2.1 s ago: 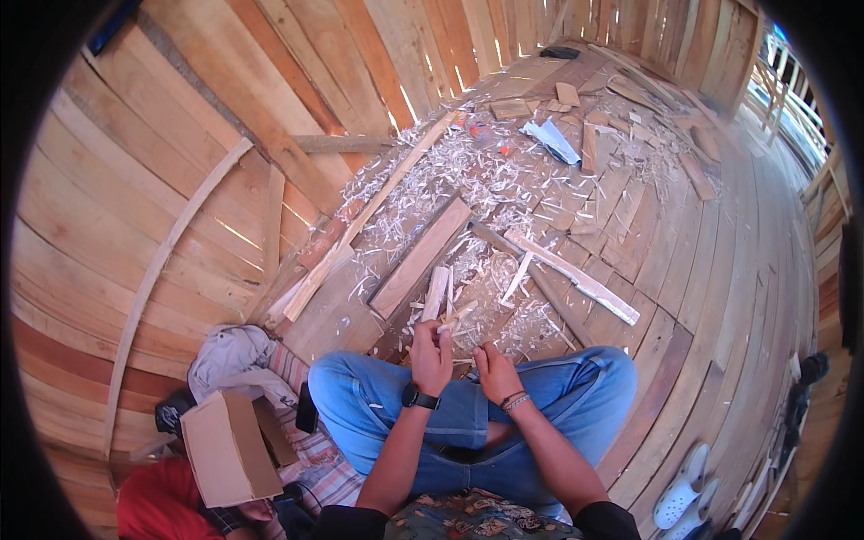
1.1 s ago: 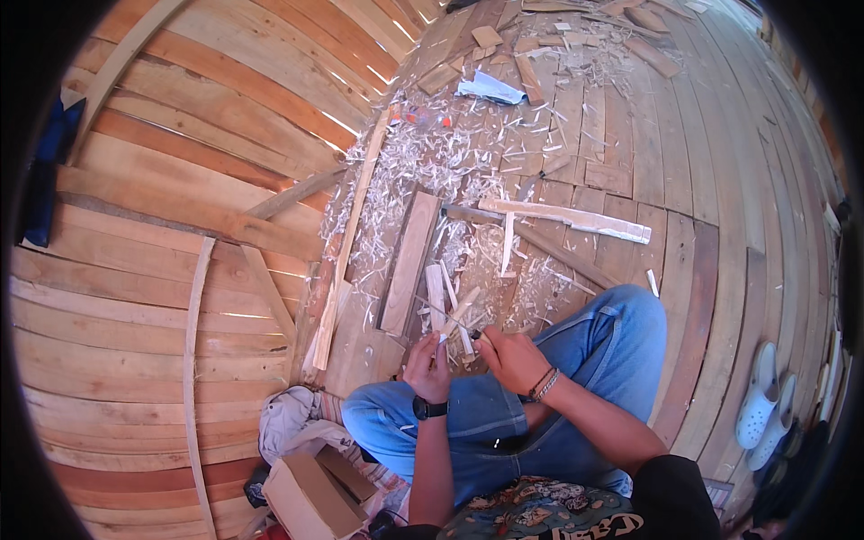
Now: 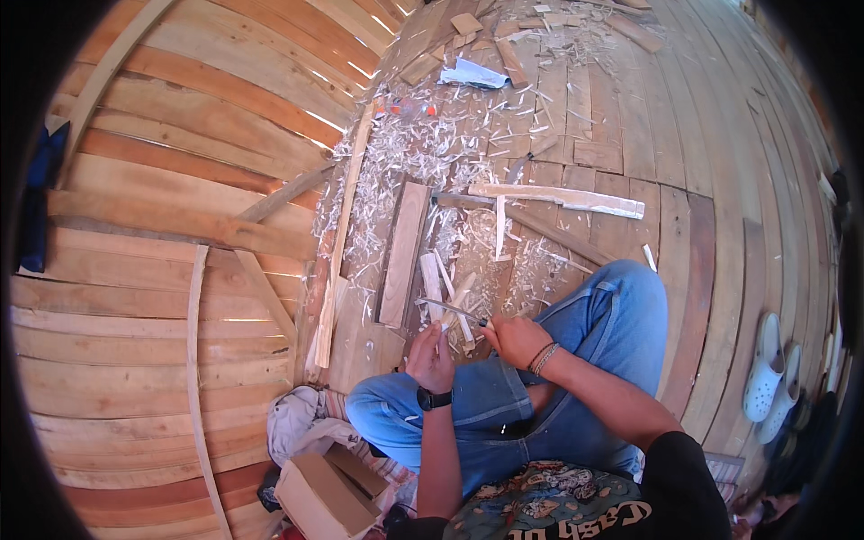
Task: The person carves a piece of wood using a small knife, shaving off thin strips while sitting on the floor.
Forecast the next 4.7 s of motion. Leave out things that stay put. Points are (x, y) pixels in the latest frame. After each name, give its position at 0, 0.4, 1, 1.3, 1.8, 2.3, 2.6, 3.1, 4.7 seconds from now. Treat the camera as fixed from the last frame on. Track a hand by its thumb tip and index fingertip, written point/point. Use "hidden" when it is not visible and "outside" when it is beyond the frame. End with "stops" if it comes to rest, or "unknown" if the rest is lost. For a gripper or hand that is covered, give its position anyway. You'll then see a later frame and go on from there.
curved knife with wooden handle: (462, 313) (458, 313) (479, 306) (484, 305) (483, 300) (482, 309) (481, 309) (488, 308) (472, 296)
left hand: (441, 333)/(439, 327) (444, 331)/(441, 325) (451, 326)/(447, 320) (456, 324)/(451, 318) (455, 325)/(450, 320) (456, 323)/(452, 317) (455, 323)/(450, 317) (457, 323)/(452, 317) (412, 308)/(396, 296)
right hand: (483, 330)/(499, 328) (482, 334)/(499, 332) (488, 328)/(504, 327) (494, 324)/(510, 324) (495, 325)/(509, 321) (495, 325)/(510, 322) (494, 325)/(510, 322) (498, 323)/(514, 320) (488, 312)/(502, 307)

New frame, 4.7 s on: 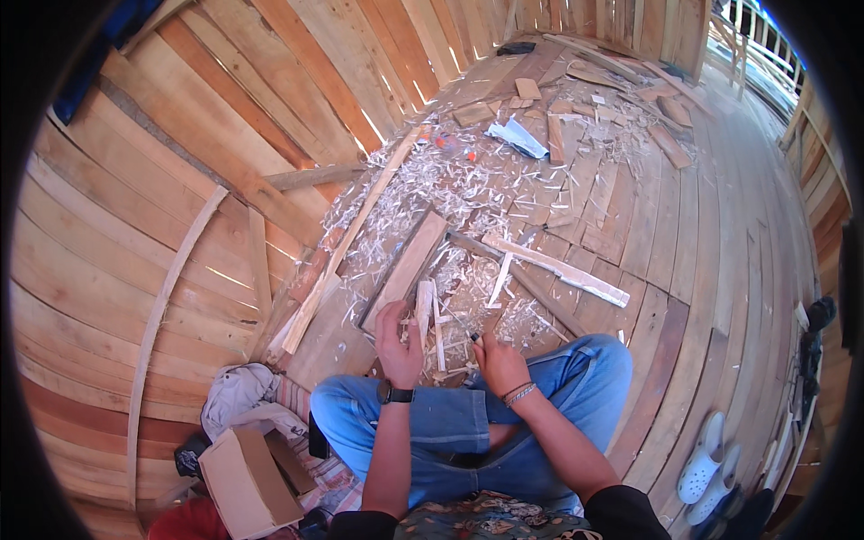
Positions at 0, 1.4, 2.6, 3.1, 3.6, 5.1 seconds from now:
flat pale wood strip: (447, 320) (445, 311) (454, 315) (454, 313) (451, 315) (441, 362)
thick pale wooden stick: (423, 313) (352, 283) (339, 244) (326, 246) (352, 246) (411, 322)
left hand: (413, 320)/(402, 305) (375, 330)/(366, 335) (355, 321)/(349, 327) (363, 321)/(358, 332) (374, 317)/(370, 326) (410, 357)/(389, 344)

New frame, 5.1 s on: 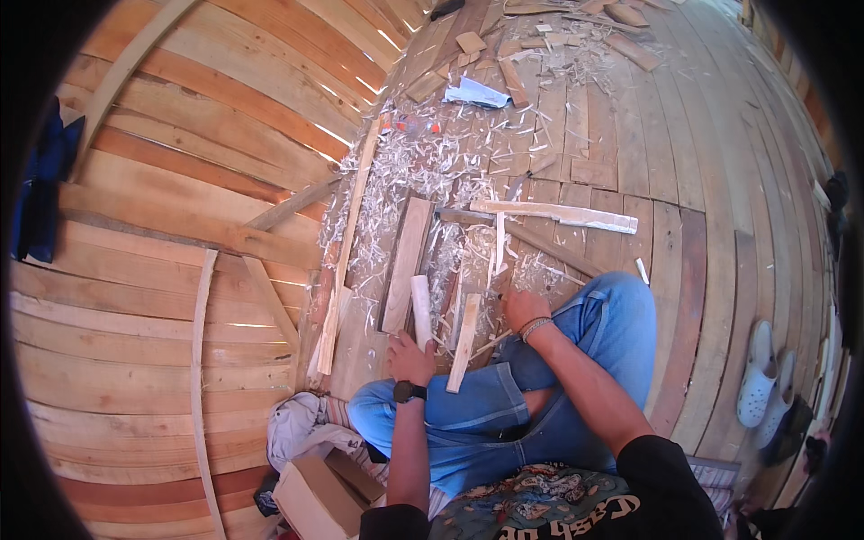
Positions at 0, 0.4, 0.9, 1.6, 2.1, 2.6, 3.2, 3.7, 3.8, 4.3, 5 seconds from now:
curved knife with wooden handle: (489, 300) (490, 273) (486, 256) (491, 247) (487, 252) (477, 254) (476, 252) (475, 255) (478, 250) (485, 249) (499, 238)
flat pale wood strip: (463, 343) (455, 334) (458, 308) (452, 285) (454, 305) (470, 311) (467, 314) (466, 313) (468, 309) (428, 302) (486, 306)
left hand: (431, 346)/(409, 340) (447, 358)/(438, 355) (447, 311)/(445, 299) (430, 279)/(425, 270) (424, 281)/(429, 284) (425, 285)/(438, 275) (427, 286)/(430, 274) (430, 286)/(430, 279) (431, 287)/(426, 281) (433, 320)/(412, 319) (480, 362)/(494, 362)
right hand: (500, 305)/(510, 301) (496, 285)/(507, 282) (501, 276)/(508, 281) (505, 270)/(506, 283) (491, 289)/(499, 287) (481, 320)/(491, 306) (482, 326)/(488, 306) (483, 324)/(487, 308) (484, 320)/(490, 305) (493, 285)/(494, 289) (486, 298)/(500, 286)

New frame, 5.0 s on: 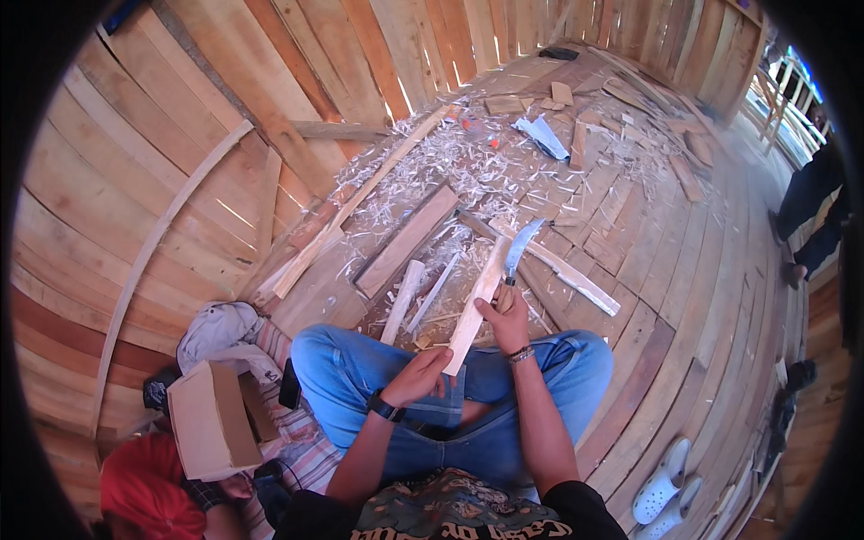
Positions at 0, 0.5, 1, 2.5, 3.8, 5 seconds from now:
curved knife with wooden handle: (516, 256) (462, 312) (442, 312) (449, 322) (468, 320) (459, 330)
flat pale wood strip: (477, 305) (425, 263) (435, 267) (436, 261) (463, 279) (455, 278)
left hand: (450, 350)/(458, 357) (419, 303)/(438, 322) (421, 307)/(441, 323) (428, 306)/(441, 326) (449, 323)/(458, 343) (448, 329)/(455, 350)
right hand: (479, 299)/(494, 296) (472, 325)/(474, 315) (464, 328)/(470, 316) (466, 345)/(473, 329) (481, 331)/(487, 321) (473, 339)/(481, 327)

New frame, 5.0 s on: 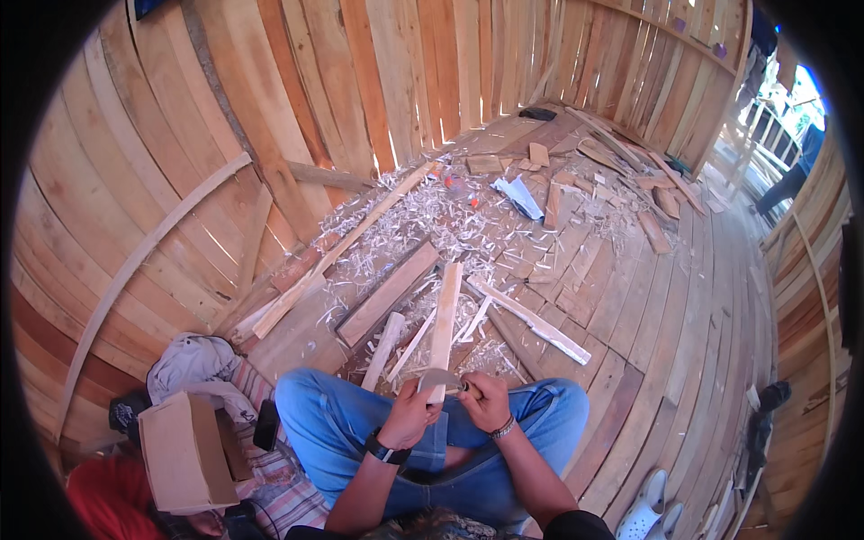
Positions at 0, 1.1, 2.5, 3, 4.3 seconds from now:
curved knife with wooden handle: (444, 379) (491, 336) (478, 328) (523, 335) (543, 305)
flat pale wood strip: (444, 331) (459, 371) (433, 386) (425, 354) (482, 338)
left hand: (436, 378)/(443, 397) (450, 421)/(454, 440) (436, 395)/(443, 391) (415, 371)/(437, 359) (444, 383)/(447, 381)
right hand: (458, 387)/(465, 377) (485, 364)/(490, 359) (443, 368)/(453, 363) (442, 387)/(470, 382) (491, 329)/(506, 336)

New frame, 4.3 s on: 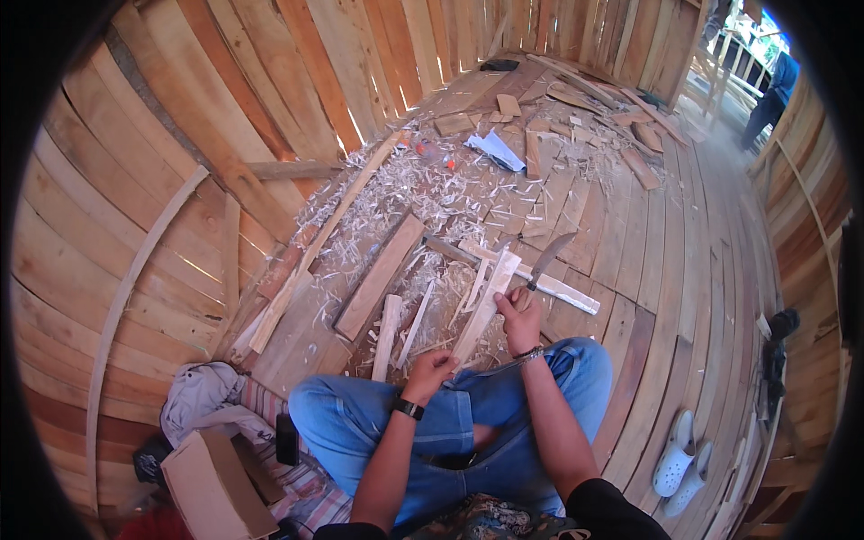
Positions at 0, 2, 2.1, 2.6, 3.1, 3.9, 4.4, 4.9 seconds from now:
curved knife with wooden handle: (544, 262) (490, 290) (491, 291) (490, 293) (485, 295) (477, 300) (454, 308) (449, 331)
flat pale wood strip: (486, 306) (443, 327) (443, 330) (442, 332) (442, 335) (448, 340) (432, 334) (444, 339)
left hand: (455, 360)/(458, 358) (437, 342)/(433, 329) (437, 342)/(433, 330) (435, 343)/(431, 334) (441, 344)/(432, 330) (449, 347)/(437, 332) (435, 344)/(424, 325) (444, 355)/(436, 333)
right hand: (495, 296)/(511, 300) (454, 337)/(469, 335) (453, 337)/(469, 335) (453, 339)/(468, 335) (453, 339)/(466, 335) (452, 343)/(464, 339) (473, 333)/(472, 347) (471, 357)/(472, 372)

